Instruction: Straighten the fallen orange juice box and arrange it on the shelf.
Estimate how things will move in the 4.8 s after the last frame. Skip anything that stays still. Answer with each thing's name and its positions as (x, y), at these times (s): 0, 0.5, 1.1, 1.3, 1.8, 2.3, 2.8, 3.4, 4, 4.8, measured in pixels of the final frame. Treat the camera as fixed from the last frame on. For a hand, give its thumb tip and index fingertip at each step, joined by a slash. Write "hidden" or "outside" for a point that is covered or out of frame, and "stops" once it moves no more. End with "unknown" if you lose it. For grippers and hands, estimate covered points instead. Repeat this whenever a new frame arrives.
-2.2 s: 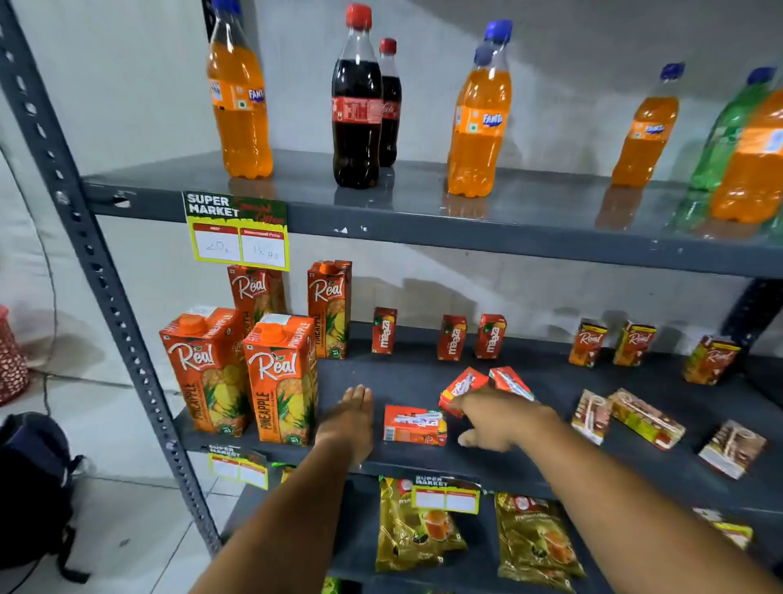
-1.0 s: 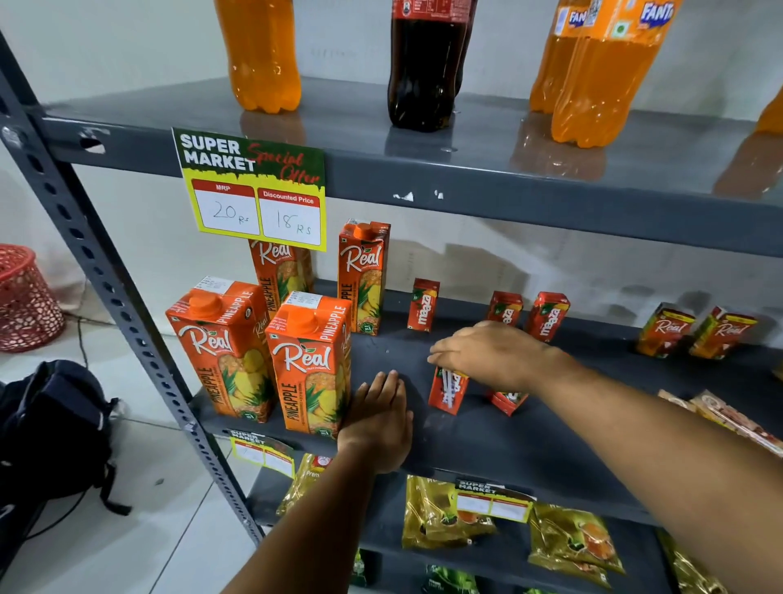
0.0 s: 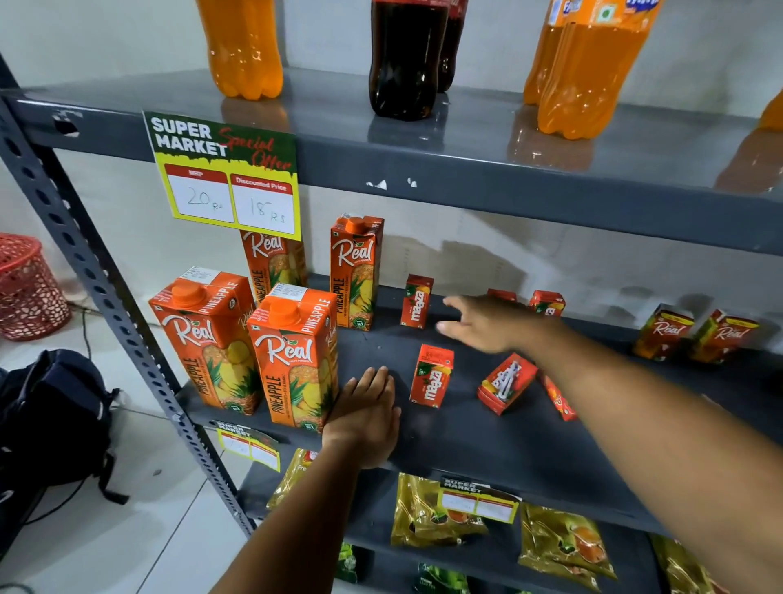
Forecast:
small orange Maaza juice box: (559, 397) (559, 397) (559, 397) (559, 397) (559, 397) (559, 397) (565, 385) (574, 399) (577, 396) (570, 396)
left hand: (398, 403)/(389, 369) (398, 403)/(389, 368) (398, 403)/(390, 370) (397, 404)/(390, 370) (398, 404)/(389, 370) (398, 404)/(389, 370) (397, 402)/(389, 370) (399, 402)/(391, 370) (399, 404)/(390, 370) (410, 441)/(393, 426)
right hand: (439, 331)/(446, 305) (513, 392)/(488, 363) (478, 379)/(516, 378) (476, 381)/(519, 381) (496, 369)/(501, 353) (550, 353)/(505, 316) (551, 413)/(585, 400) (587, 389)/(552, 372) (587, 391)/(561, 350) (727, 414)/(716, 381)

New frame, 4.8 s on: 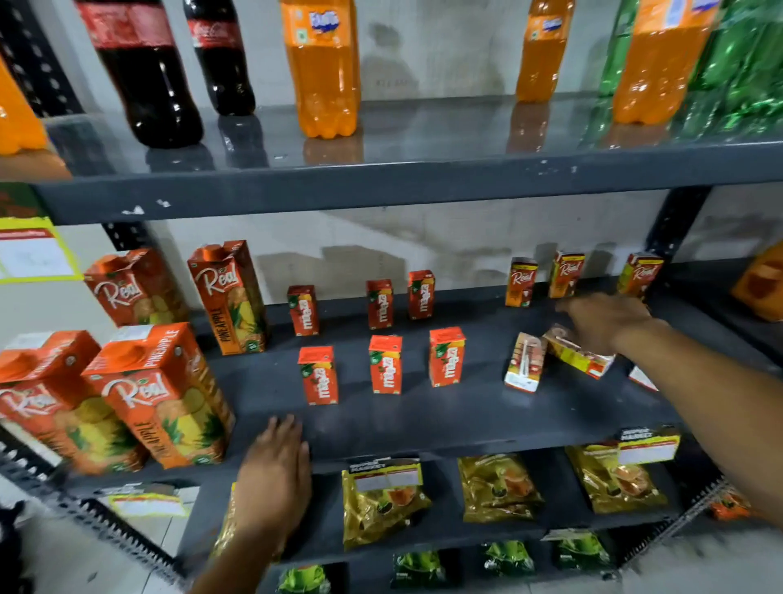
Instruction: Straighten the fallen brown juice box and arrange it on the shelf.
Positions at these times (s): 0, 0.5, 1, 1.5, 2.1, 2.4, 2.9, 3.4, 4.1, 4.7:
small brown Real juice box: (644, 377) (644, 377) (652, 360) (678, 317) (670, 320) (671, 322) (690, 313) stops
small brown Real juice box: (579, 350) (579, 350) (579, 350) (579, 350) (579, 350) (579, 350) (579, 350) (586, 333) (621, 327) (614, 327)
left hand: (306, 439)/(296, 432) (527, 410)/(501, 378) (524, 411)/(491, 384) (527, 409)/(490, 384) (526, 409)/(490, 383) (524, 408)/(492, 381) (525, 409)/(493, 382) (527, 408)/(494, 380) (530, 408)/(491, 385) (529, 408)/(491, 385)
right hand: (561, 333)/(553, 309) (716, 360)/(665, 344) (670, 362)/(637, 341) (648, 335)/(678, 324) (674, 315)/(649, 292) (695, 309)/(658, 304) (630, 341)/(618, 313) (605, 348)/(591, 321) (644, 303)/(599, 299) (598, 309)/(606, 279)

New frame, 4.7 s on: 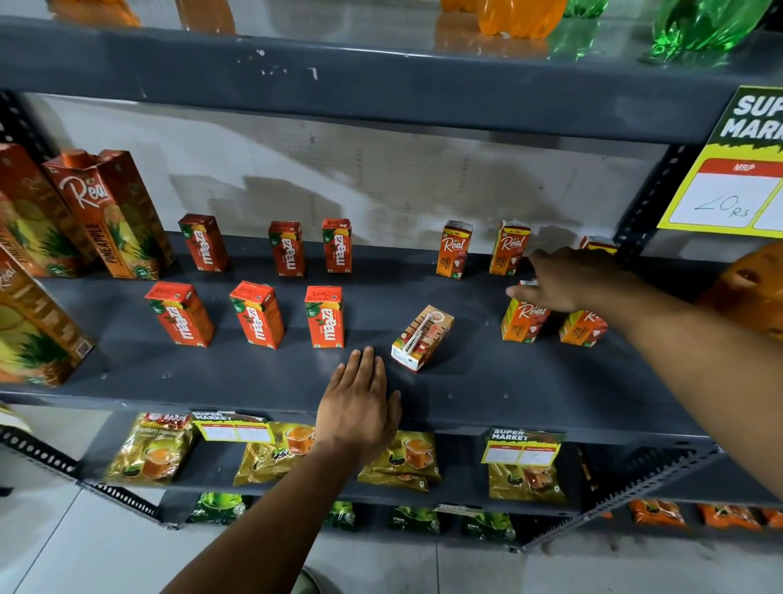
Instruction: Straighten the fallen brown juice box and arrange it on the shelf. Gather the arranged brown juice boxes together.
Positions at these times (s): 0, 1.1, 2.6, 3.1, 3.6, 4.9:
small brown Real juice box: (584, 327) (584, 327) (584, 327) (584, 327) (592, 316) (581, 378)
small brown Real juice box: (525, 316) (527, 315) (527, 315) (527, 315) (527, 315) (559, 382)
small brown Real juice box: (421, 337) (450, 299) (457, 303) (457, 303) (463, 300) (515, 375)
left hand: (397, 387)/(375, 356) (396, 389)/(375, 353) (394, 388)/(375, 351) (429, 364)/(401, 328) (474, 334)/(466, 301) (538, 412)/(515, 372)
right hand: (508, 292)/(535, 260) (428, 313)/(460, 311) (479, 292)/(428, 268) (625, 345)/(632, 306) (574, 348)/(581, 319) (558, 421)/(558, 388)

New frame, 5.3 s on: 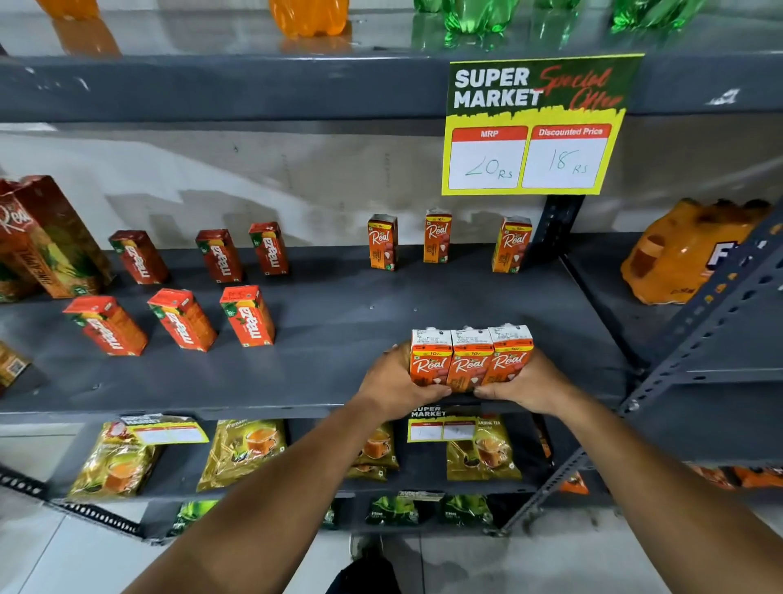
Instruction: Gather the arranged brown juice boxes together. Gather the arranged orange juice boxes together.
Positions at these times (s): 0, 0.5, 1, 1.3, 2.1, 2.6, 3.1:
small orange Maaza juice box: (106, 325) (106, 325) (106, 325) (106, 325) (154, 314) (127, 344) (123, 363)
small orange Maaza juice box: (182, 320) (182, 320) (182, 320) (182, 320) (198, 320) (182, 347) (180, 365)
small orange Maaza juice box: (247, 315) (247, 315) (247, 315) (247, 315) (235, 315) (225, 345) (226, 361)
small brown Real juice box: (508, 354) (512, 357) (527, 368) (527, 368) (527, 368) (527, 368) hidden
left hand: (452, 390)/(431, 353) (453, 404)/(422, 335) (303, 403)/(280, 361) (139, 342)/(98, 323) (166, 343)/(175, 319) (143, 376)/(157, 347) (138, 402)/(148, 367)
right hand: (473, 394)/(476, 359) (496, 417)/(525, 320) (441, 489)/(438, 472) (334, 439)/(335, 402) (194, 347)/(218, 316) (176, 386)/(202, 349) (181, 408)/(197, 374)

